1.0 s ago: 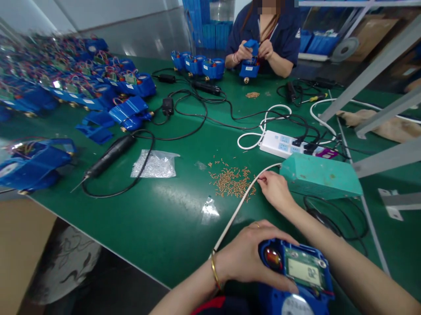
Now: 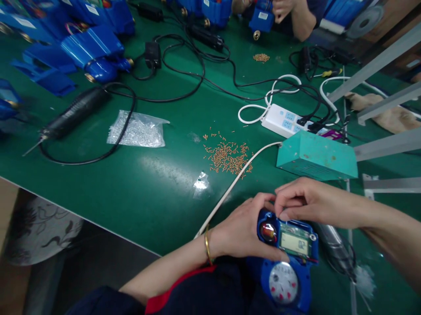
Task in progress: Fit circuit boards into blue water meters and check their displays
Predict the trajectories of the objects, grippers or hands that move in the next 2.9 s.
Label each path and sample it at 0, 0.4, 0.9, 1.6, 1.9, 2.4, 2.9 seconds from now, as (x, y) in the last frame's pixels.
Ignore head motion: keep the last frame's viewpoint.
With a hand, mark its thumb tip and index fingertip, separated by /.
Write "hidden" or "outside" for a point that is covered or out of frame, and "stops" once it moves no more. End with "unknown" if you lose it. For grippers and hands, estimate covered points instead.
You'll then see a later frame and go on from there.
left hand: (288, 265)/(283, 206) (287, 265)/(278, 212) (288, 265)/(278, 214) (293, 268)/(283, 210) (295, 272)/(282, 209) (290, 267)/(283, 211) (289, 266)/(282, 213)
right hand: (277, 218)/(283, 224) (279, 218)/(286, 228) (278, 220)/(289, 226) (280, 220)/(277, 220) (278, 214)/(278, 224) (289, 217)/(297, 225) (293, 216)/(295, 222)

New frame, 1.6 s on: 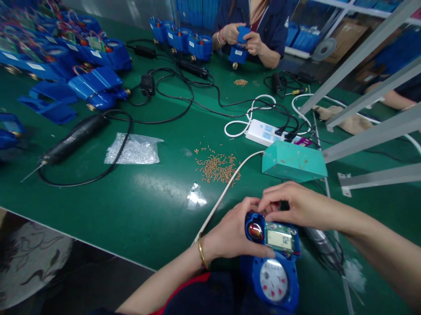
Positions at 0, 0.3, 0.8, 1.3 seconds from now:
right hand: (263, 219)/(262, 220) (263, 215)/(264, 223) (271, 216)/(278, 221) (275, 214)/(276, 219)

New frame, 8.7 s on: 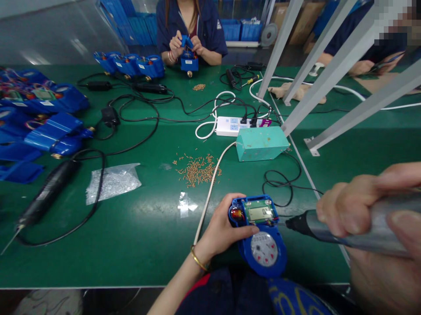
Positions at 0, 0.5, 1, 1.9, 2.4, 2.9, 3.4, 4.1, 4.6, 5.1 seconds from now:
silver and black electric screwdriver: hidden hidden (355, 142) (276, 193) stops
left hand: (259, 232)/(246, 200) (259, 234)/(245, 201) (260, 239)/(231, 191) (262, 236)/(231, 198) (260, 234)/(234, 198) (260, 234)/(236, 200) (260, 240)/(235, 200) (248, 232)/(241, 197) (253, 229)/(249, 196) (258, 231)/(250, 192)

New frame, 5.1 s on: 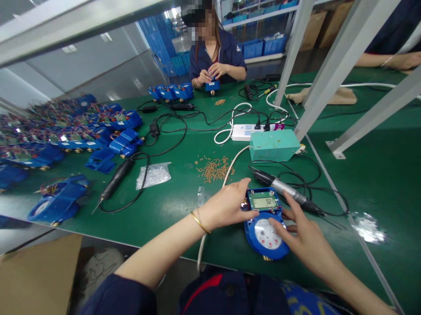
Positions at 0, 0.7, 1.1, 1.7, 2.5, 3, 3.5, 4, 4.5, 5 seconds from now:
blue water meter: (265, 221) (263, 221) (264, 222) (263, 222) (263, 223) (261, 222) (258, 222) stops
left hand: (258, 215)/(254, 182) (253, 212)/(254, 173) (254, 212)/(257, 174) (253, 214)/(255, 178) (255, 214)/(249, 182) (252, 214)/(254, 186) (251, 212)/(252, 184) (252, 213)/(252, 185) (249, 212)/(250, 187) (249, 214)/(249, 188)
right hand: (273, 218)/(283, 191) (271, 219)/(281, 190) (270, 219)/(284, 191) (270, 219)/(285, 191) (271, 219)/(284, 192) (271, 218)/(285, 189) (261, 224)/(252, 215) (262, 228)/(253, 217) stops

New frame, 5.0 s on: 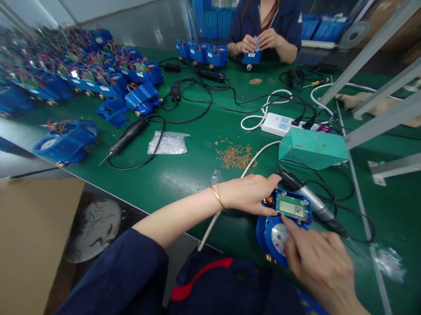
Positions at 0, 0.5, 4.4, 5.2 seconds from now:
blue water meter: (283, 224) (283, 223) (229, 86) (229, 86)
blue water meter: (143, 98) (143, 98) (150, 102) (181, 78)
left hand: (276, 214)/(282, 186) (277, 215)/(284, 186) (139, 103)/(137, 105) (181, 83)/(186, 90)

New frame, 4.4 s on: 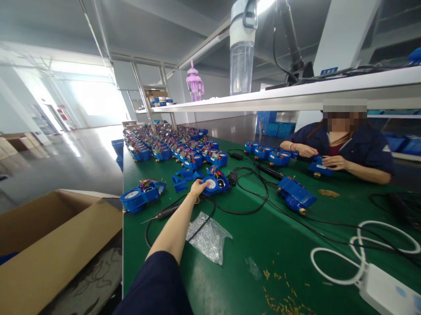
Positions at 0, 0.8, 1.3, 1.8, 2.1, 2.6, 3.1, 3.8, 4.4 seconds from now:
blue water meter: (216, 184) (257, 200) hidden hidden hidden hidden hidden hidden hidden
left hand: (208, 181)/(206, 181) (253, 194)/(255, 198) unknown

